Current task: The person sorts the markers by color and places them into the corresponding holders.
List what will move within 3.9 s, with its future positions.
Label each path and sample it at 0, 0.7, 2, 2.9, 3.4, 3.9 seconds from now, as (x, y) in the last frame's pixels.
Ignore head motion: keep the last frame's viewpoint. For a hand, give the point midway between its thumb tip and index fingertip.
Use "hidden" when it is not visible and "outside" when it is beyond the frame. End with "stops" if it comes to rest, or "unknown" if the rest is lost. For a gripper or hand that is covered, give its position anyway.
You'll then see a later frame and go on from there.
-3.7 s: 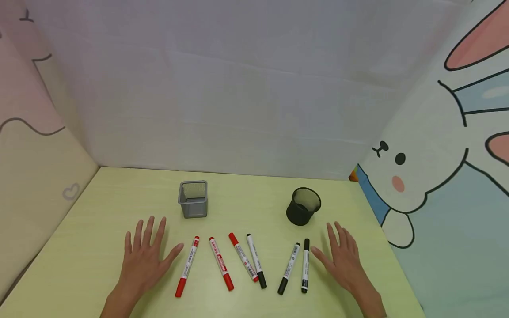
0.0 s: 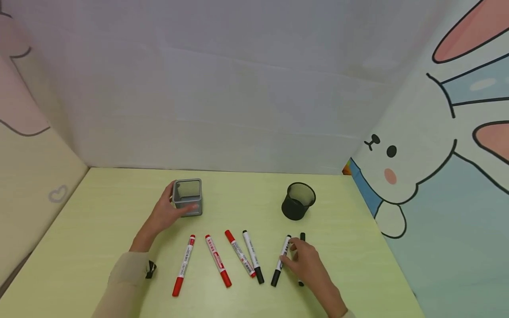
black-capped white marker: (282, 261) (280, 259) (283, 254) (275, 231) (271, 220) (268, 209)
right hand: (282, 252) (281, 248) (281, 243) (275, 222) (272, 213) (270, 202)

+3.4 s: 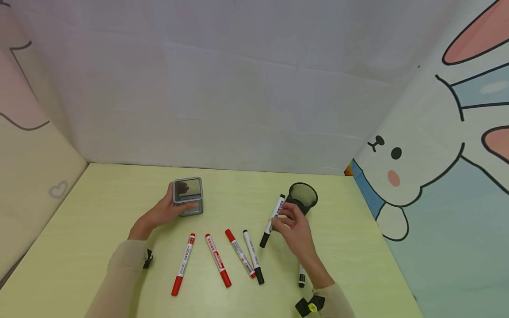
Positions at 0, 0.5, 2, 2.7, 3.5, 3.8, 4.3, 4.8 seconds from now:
black-capped white marker: (273, 221) (270, 209) (236, 192) (222, 183) (204, 179) (200, 181) (192, 184) (183, 191)
right hand: (274, 213) (272, 202) (238, 187) (224, 178) (206, 175) (201, 177) (191, 184) (182, 190)

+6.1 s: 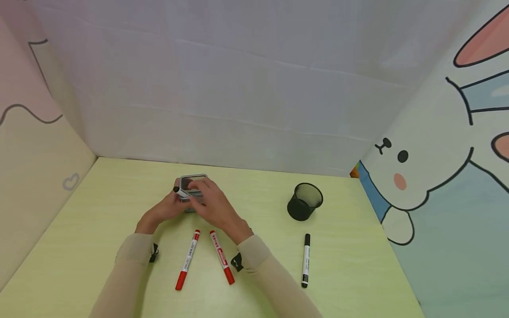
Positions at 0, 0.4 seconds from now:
right hand: (190, 193) (200, 192)

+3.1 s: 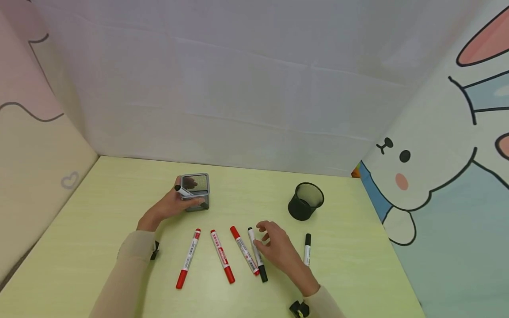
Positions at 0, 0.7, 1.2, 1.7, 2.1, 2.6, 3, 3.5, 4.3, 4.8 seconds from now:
black-capped white marker: (258, 254) (257, 256) (261, 253) (263, 246) (262, 235) (258, 223) (253, 214) (247, 204) (236, 188) (228, 179)
right hand: (254, 236) (253, 246) (254, 245) (256, 238) (258, 226) (255, 214) (251, 206) (246, 196) (236, 182) (229, 174)

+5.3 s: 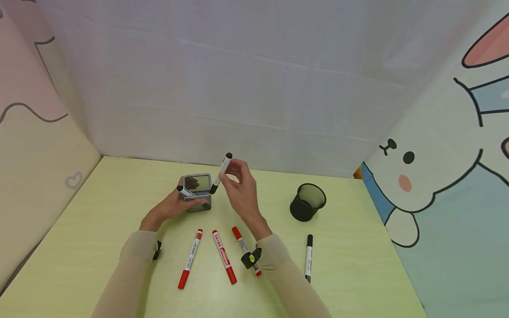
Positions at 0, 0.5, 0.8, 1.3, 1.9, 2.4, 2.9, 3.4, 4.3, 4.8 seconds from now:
black-capped white marker: (221, 173) (211, 172) (206, 175) (201, 181) (194, 187) stops
right hand: (222, 169) (210, 169) (205, 171) (198, 179) (192, 185) (191, 189) (194, 192) (200, 198) (223, 215) (235, 222)

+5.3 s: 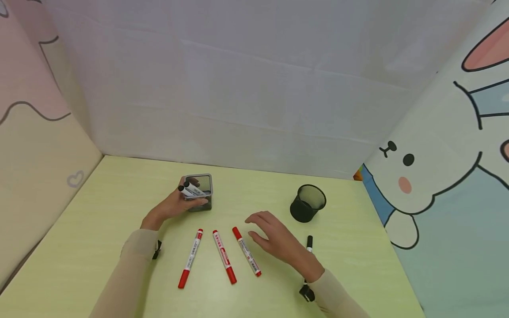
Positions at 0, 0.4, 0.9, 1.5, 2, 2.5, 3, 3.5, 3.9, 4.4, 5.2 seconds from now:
white marker with black cap and black band: (309, 250) (309, 250) (309, 250) (309, 250) (309, 250) (306, 260) (306, 260) (306, 263) (305, 262) (296, 256) (287, 242)
right hand: (246, 230) (259, 235) (272, 242) (293, 246) (303, 253) (304, 260) (304, 264) (303, 267) (300, 265) (295, 259) (288, 240)

